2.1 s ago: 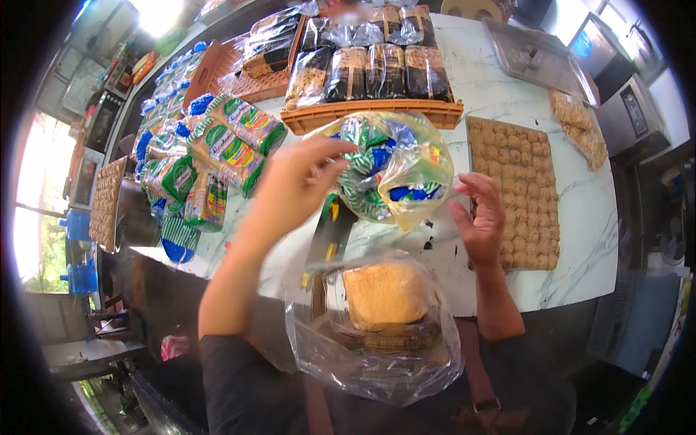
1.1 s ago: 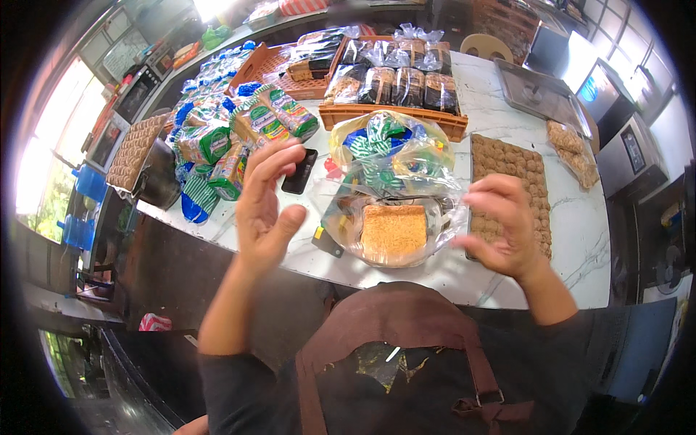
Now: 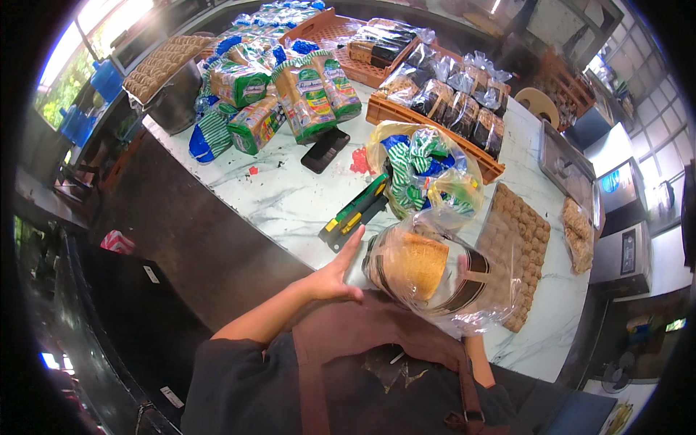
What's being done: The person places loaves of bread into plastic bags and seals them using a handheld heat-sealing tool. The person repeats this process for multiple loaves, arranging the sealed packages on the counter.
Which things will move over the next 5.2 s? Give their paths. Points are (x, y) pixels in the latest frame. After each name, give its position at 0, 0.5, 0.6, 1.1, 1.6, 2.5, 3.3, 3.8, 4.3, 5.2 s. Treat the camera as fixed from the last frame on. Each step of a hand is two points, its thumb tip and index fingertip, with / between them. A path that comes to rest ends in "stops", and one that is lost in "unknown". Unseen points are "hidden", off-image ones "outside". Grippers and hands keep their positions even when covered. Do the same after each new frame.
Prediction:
bread loaf in clear and black plastic bag: (422, 270) (422, 268) (412, 263) (417, 269) (404, 263) (389, 272) (379, 280) (380, 273) stops
left hand: (364, 298)/(362, 228) (442, 264)/(466, 229) (431, 278)/(444, 182) (456, 263)/(456, 247) (448, 224)/(455, 215) (400, 294)/(424, 271) (398, 278)/(410, 262) (405, 294)/(427, 281) (406, 297)/(427, 281) (400, 298)/(420, 275)
right hand: (441, 300)/(449, 267) (416, 257)/(431, 232) (425, 255)/(441, 238) (412, 291)/(436, 211) (433, 250)/(426, 236) (420, 259)/(417, 258) (411, 270)/(404, 275) (414, 272)/(409, 264) (418, 269)/(413, 261) (429, 263)/(418, 259)

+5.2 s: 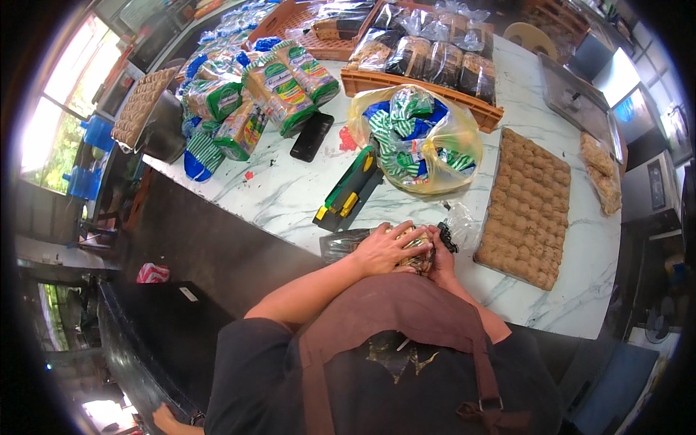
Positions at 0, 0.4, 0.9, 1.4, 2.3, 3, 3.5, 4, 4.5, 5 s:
bread loaf in clear and black plastic bag: (386, 249) (407, 240) (392, 235) (395, 237) (384, 238) (388, 235) (389, 247) (397, 245) (415, 251) (418, 264)
left hand: (412, 272)/(429, 246) (404, 273)/(395, 211) (405, 212)/(401, 181) (435, 231)/(430, 191) (359, 230)/(377, 209) (363, 254)/(369, 251) (359, 229)/(372, 220) (401, 273)/(431, 248) (413, 261)/(422, 267) (394, 225)/(411, 220)
right hand: (440, 230)/(430, 226) (421, 221)/(418, 208) (375, 251)/(396, 145) (372, 235)/(374, 206) (354, 228)/(361, 214) (369, 239)/(373, 230) (388, 238)/(387, 233) (404, 232)/(399, 223) (423, 246)/(420, 242) (420, 226)/(416, 229)

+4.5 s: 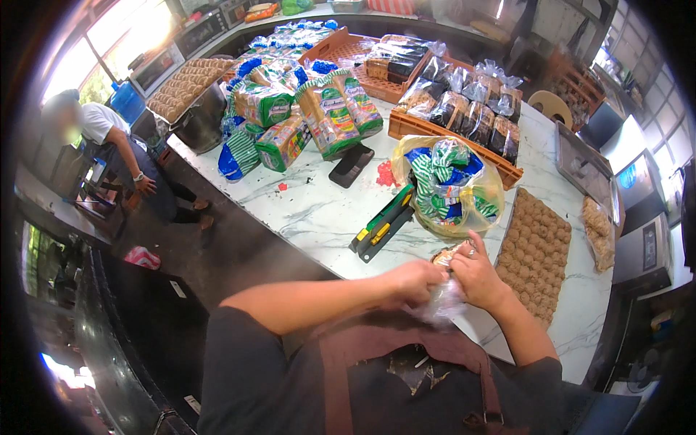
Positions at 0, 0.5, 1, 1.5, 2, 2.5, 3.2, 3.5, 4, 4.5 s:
bread loaf in clear and black plastic bag: (448, 277) (450, 288) (410, 275) (409, 275) (416, 281) (428, 287) (458, 313) (451, 307) (456, 295) (443, 301)
left hand: (450, 283)/(454, 290) (435, 252)/(450, 250) (361, 233)/(357, 234) (363, 235)/(362, 236) (365, 248)/(368, 249) (379, 262)/(393, 248) (410, 280)/(427, 272) (413, 277)/(413, 274) (408, 270)/(410, 272) (388, 281)/(400, 279)
right hand: (452, 275)/(451, 271) (457, 256)/(450, 260) (374, 240)/(380, 245) (378, 245)/(381, 247) (387, 260)/(387, 260) (394, 272)/(395, 272) (435, 284)/(430, 282) (424, 283)/(421, 280) (419, 283)/(413, 277) (409, 283)/(400, 281)

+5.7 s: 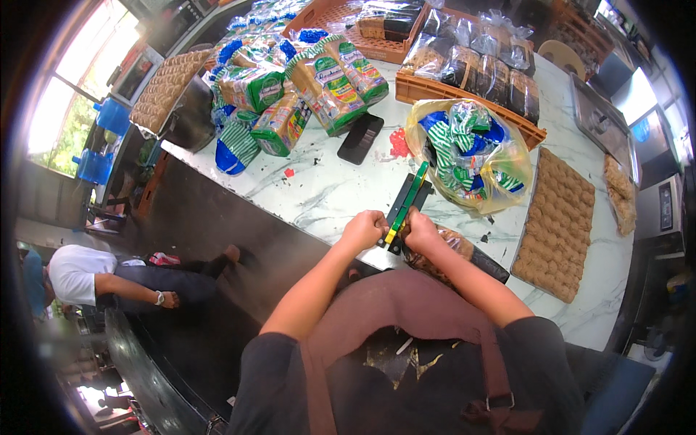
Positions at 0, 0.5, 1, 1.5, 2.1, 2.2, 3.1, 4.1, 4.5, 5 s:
bread loaf in clear and black plastic bag: (451, 253) (467, 267) (492, 287) (495, 280) (485, 283) (483, 283) (488, 277) (465, 176) (333, 8) (383, 44)
left hand: (384, 230)/(382, 228) (398, 239)/(411, 220) (441, 264)/(453, 255) (452, 264)/(448, 266) (431, 268)/(451, 261) (428, 270)/(447, 268) (440, 275)/(441, 284) (449, 114)/(445, 133) outside (338, 27)/(343, 26)
right hand: (400, 233)/(405, 220) (422, 245)/(420, 234) (457, 264)/(465, 253) (461, 270)/(465, 263) (452, 265)/(444, 260) (450, 266)/(442, 261) (454, 277)/(448, 269) (551, 257)/(554, 252) (468, 347)/(475, 350) (414, 348)/(416, 345)

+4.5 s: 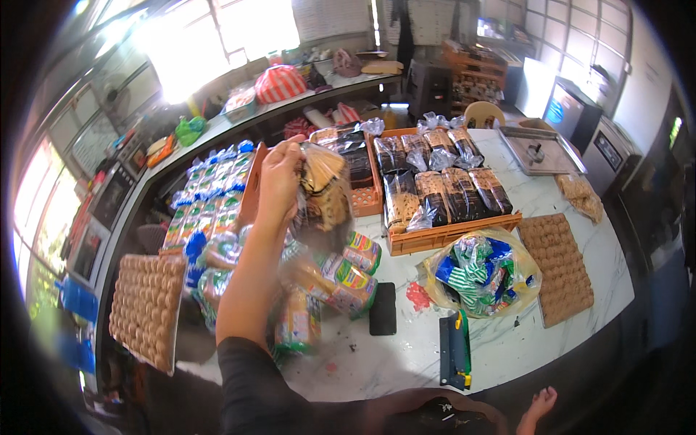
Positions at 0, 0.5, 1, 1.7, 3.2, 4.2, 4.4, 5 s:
bread loaf in clear and black plastic bag: (323, 198) (340, 192) (344, 198) (342, 188) (347, 195) stops
bread loaf in green-striped and blue bag: (335, 285) (335, 285) (335, 285) (335, 285) (333, 276) (337, 274) (320, 272) (344, 380)
left hand: (297, 142)/(307, 140) (295, 191)/(300, 189) (310, 193)/(310, 197) (309, 184)/(302, 182) (293, 268)/(296, 265) (289, 220)/(288, 216) (309, 231)/(308, 224) (317, 362)/(319, 353)
right hand: (544, 390)/(548, 387) (507, 421)/(506, 418) (493, 417)/(495, 414) (486, 417)/(489, 416) (496, 388)/(497, 388) (498, 405)/(499, 405) (504, 403)/(504, 403) (557, 304)/(557, 297)

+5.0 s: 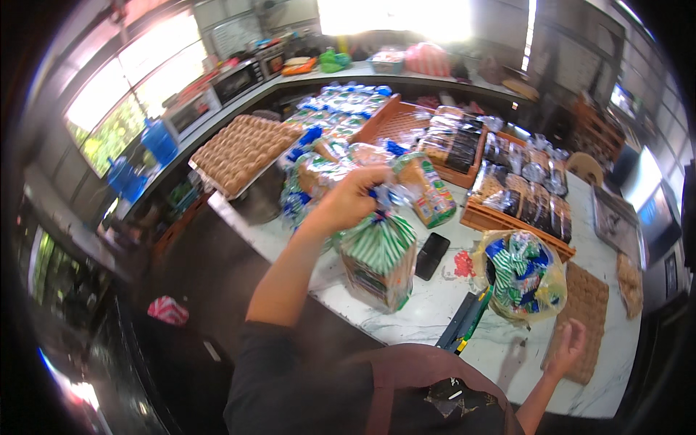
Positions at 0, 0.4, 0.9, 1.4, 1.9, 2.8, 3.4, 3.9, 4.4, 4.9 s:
bread loaf in green-striped and blue bag: (378, 259) (417, 315) (410, 317) (414, 326) (389, 346) (347, 361) (340, 357) (346, 353) stops
left hand: (382, 205)/(391, 193) (424, 305)/(441, 293) (402, 321)/(397, 309) (400, 327)/(400, 324) (380, 354)/(377, 332) (351, 387)/(343, 344) (223, 358)/(215, 346) outside unknown
right hand: (567, 328)/(570, 322) (411, 305)/(414, 278) (404, 289)/(380, 280) (394, 320)/(374, 311) (375, 359)/(349, 365) (342, 377)/(301, 397) (336, 384)/(304, 391) (338, 377)/(308, 381) (334, 380)/(304, 381) (333, 382)/(308, 385)

